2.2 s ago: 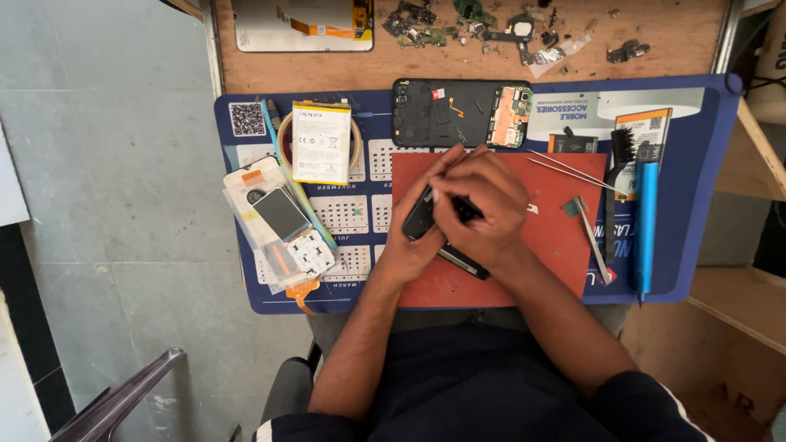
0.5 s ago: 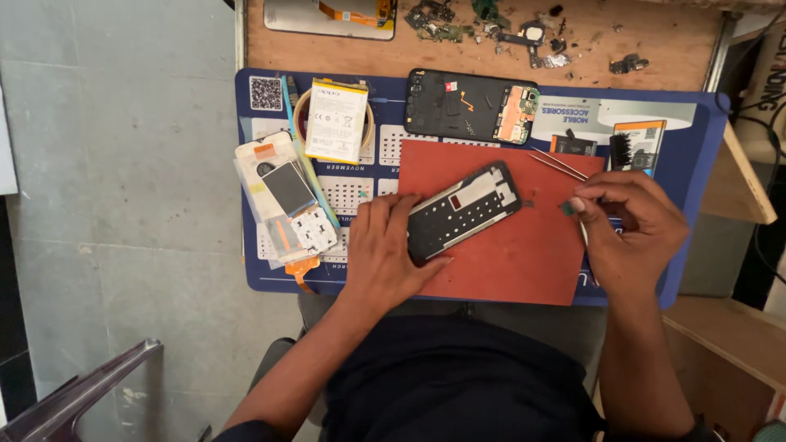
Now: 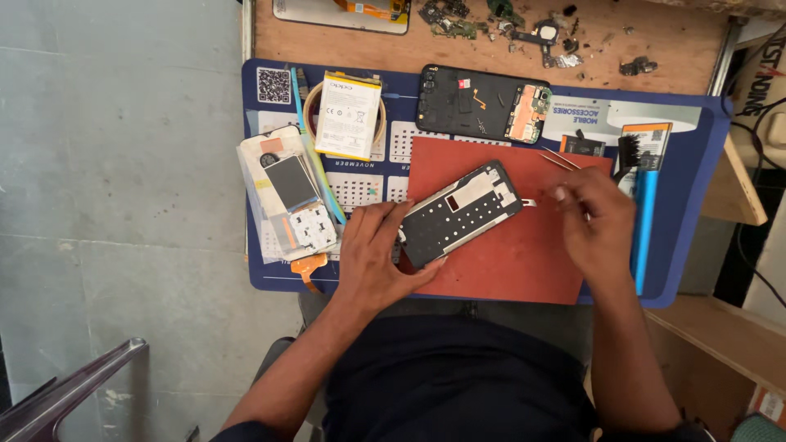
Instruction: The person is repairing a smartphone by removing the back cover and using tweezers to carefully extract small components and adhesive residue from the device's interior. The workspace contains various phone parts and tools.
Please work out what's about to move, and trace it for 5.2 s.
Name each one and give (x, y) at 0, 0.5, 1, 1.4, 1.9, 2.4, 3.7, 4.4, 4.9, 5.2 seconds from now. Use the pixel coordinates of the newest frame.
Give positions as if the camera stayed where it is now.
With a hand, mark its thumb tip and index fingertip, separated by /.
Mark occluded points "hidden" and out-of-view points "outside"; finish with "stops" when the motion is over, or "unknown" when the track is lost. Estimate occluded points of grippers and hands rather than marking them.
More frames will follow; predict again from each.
black and silver phone mid-frame: (459, 214) (465, 220) (506, 216) (503, 212) stops
small thin metal blade: (528, 203) (544, 163) (561, 119) (542, 222) (450, 217) hidden hidden hidden (512, 208) (482, 209)
left hand: (436, 261)/(409, 201) (441, 261)/(415, 206) (485, 256)/(461, 196) (461, 267)/(435, 201) (459, 260)/(441, 205) (456, 246)/(441, 205) (462, 248)/(433, 194) (464, 255)/(437, 192) (468, 261)/(448, 201) (467, 260)/(446, 202)
right hand: (555, 189)/(553, 174) (599, 172)/(599, 168) (583, 123)/(582, 113) (508, 211)/(504, 202) (459, 218)/(460, 211) (454, 216)/(458, 210) (453, 209)/(457, 208) (462, 222)/(466, 217) (514, 205)/(522, 198) (483, 214)/(480, 194)

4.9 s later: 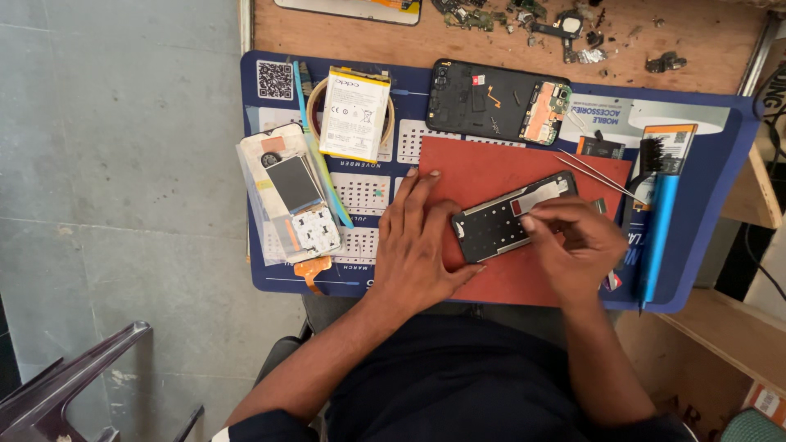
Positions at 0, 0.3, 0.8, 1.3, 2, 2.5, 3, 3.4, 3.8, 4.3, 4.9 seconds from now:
small thin metal blade: (523, 216) (492, 216) (496, 214) hidden hidden hidden hidden hidden hidden hidden hidden
right hand: (527, 216)/(535, 209) (494, 224)/(492, 204) (500, 218)/(498, 208) (476, 219)/(478, 209) (472, 219)/(480, 218) (472, 217)/(481, 218) (467, 217)/(477, 223) (466, 218)/(476, 222) (463, 223)/(472, 224) (457, 229)/(464, 230) (467, 219)/(474, 219)

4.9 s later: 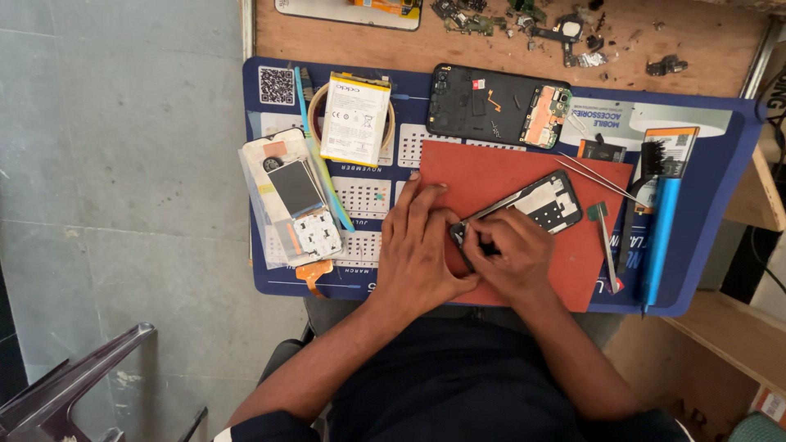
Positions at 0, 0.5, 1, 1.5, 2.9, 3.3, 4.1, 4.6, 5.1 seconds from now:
right hand: (468, 223)/(475, 223) (473, 221)/(484, 225) (465, 226)/(476, 231) (478, 221)/(487, 221) (499, 209)/(490, 207) (512, 217)/(496, 208) (502, 218)/(490, 209) (512, 218)/(499, 207) (509, 214)/(512, 206)

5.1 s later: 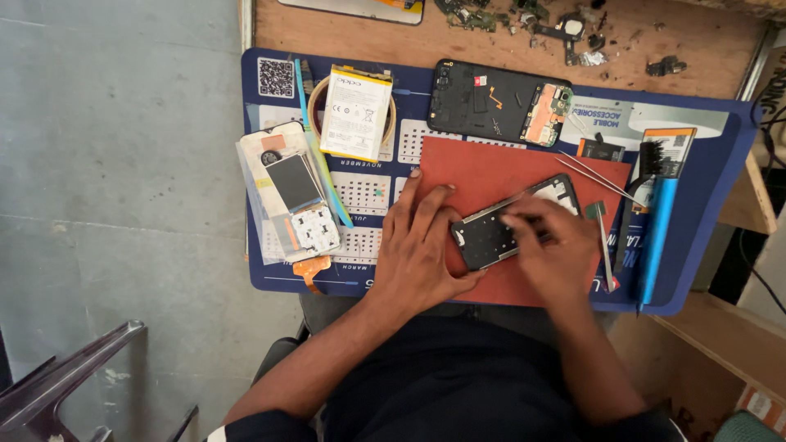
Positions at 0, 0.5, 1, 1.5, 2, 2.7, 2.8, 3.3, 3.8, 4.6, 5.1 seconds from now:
right hand: (509, 210)/(511, 202) (488, 218)/(492, 210) (487, 219)/(493, 215) (470, 227)/(480, 224) (487, 214)/(495, 215) (489, 214)/(494, 215) (473, 222)/(483, 228) (480, 219)/(487, 219) (473, 223)/(481, 225) (497, 211)/(504, 215) (487, 215)/(494, 218)

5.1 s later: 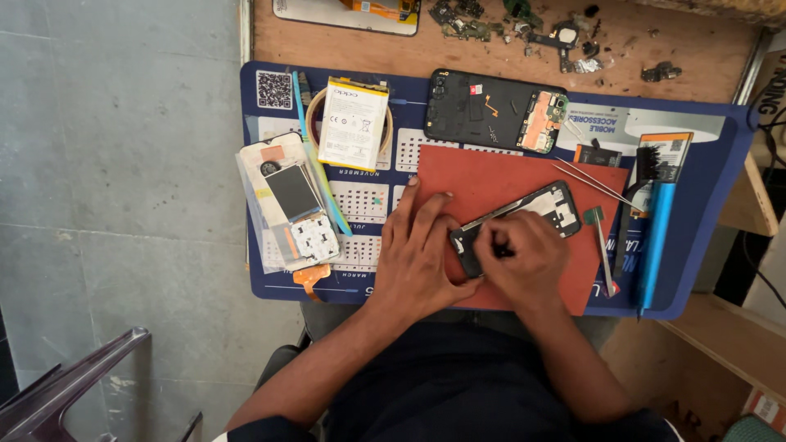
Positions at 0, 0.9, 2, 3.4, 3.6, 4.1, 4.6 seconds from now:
right hand: (485, 223)/(492, 226) (487, 222)/(494, 225) (481, 227)/(491, 228) (505, 214)/(515, 221) (518, 212)/(527, 209) (507, 213)/(515, 222) (493, 221)/(501, 222)

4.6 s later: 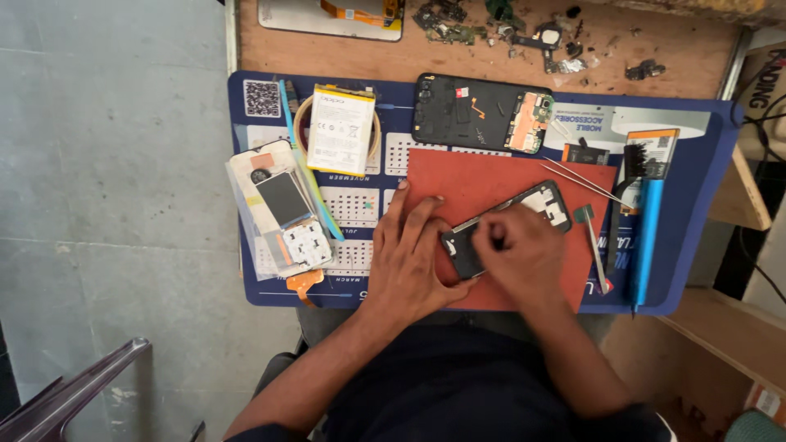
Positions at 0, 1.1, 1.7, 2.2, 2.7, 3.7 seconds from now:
black and silver phone mid-frame: (506, 230) (502, 249) (503, 256) (490, 253) (499, 246) (477, 216)
small thin metal blade: hidden hidden (569, 246) (599, 260) (586, 239) hidden
left hand: (467, 278)/(447, 230) (466, 290)/(445, 246) (465, 294)/(443, 252) (451, 291)/(415, 241) (439, 252)/(432, 246) (407, 238)/(398, 242)
right hand: (483, 222)/(491, 223) (577, 198)/(578, 204) (584, 209)/(590, 208) (639, 218)/(640, 219) (609, 205)/(613, 203) (612, 246)/(607, 246)

